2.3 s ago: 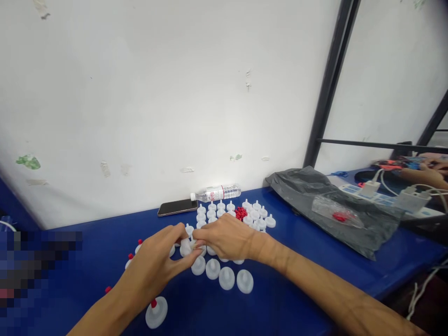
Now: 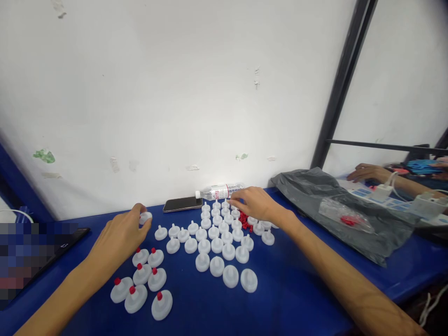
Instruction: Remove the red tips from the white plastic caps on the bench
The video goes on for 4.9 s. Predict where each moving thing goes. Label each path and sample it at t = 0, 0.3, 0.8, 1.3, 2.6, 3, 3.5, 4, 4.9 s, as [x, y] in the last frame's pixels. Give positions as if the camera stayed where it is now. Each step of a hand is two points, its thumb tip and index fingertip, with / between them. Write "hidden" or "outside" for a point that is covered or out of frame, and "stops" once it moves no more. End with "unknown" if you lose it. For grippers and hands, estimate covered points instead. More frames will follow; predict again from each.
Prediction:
white plastic cap: [145, 218] [170, 216] [192, 233] [155, 213] hidden hidden [144, 236] stops
white plastic cap: [155, 259] [155, 259] [155, 259] [155, 259] [160, 249] [180, 234] [189, 249] [158, 229] [160, 247]
small red tip: hidden [181, 211] [198, 231] hidden hidden hidden hidden hidden hidden
small red tip: [153, 250] [153, 250] [153, 250] [153, 250] [155, 245] [191, 231] hidden hidden hidden
left hand: [150, 216]/[147, 217] [173, 219]/[173, 206] [197, 242]/[199, 236] [165, 208]/[162, 212] [164, 247]/[159, 246] [185, 236]/[186, 225] [193, 250]/[184, 261] [165, 225]/[162, 227] [159, 239]/[161, 244]
right hand: [229, 201]/[237, 208] [215, 209]/[224, 215] [203, 235]/[205, 236] [243, 195]/[241, 199] [234, 198]/[241, 205] [204, 225]/[214, 226] [204, 239]/[207, 243] [240, 202]/[239, 202] [236, 202]/[242, 206]

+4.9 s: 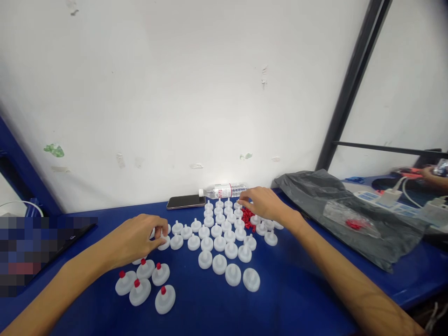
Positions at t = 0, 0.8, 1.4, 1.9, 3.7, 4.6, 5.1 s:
white plastic cap: hidden [144, 250] [196, 238] [193, 236] [124, 263] [104, 291] [128, 256]
small red tip: hidden [140, 244] [208, 241] [208, 241] hidden hidden hidden
left hand: [163, 235]/[164, 240] [144, 247]/[144, 244] [187, 240]/[200, 233] [193, 238]/[198, 235] [152, 238]/[142, 238] [116, 280]/[118, 268] [134, 254]/[134, 251]
right hand: [239, 201]/[245, 206] [237, 200]/[242, 205] [197, 253]/[205, 239] [199, 246]/[211, 244] [248, 207]/[248, 210] [245, 203]/[245, 206] unknown

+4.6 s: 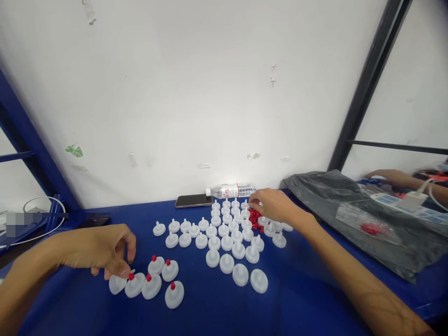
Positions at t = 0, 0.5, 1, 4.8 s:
white plastic cap: [118, 282] [140, 250] [159, 240] [158, 241]
white plastic cap: [151, 287] [151, 287] [151, 287] [199, 311]
small red tip: [148, 277] [148, 277] [148, 277] [208, 303]
left hand: [129, 273]/[130, 261] [145, 249]/[145, 246] [165, 231]/[161, 230] unknown

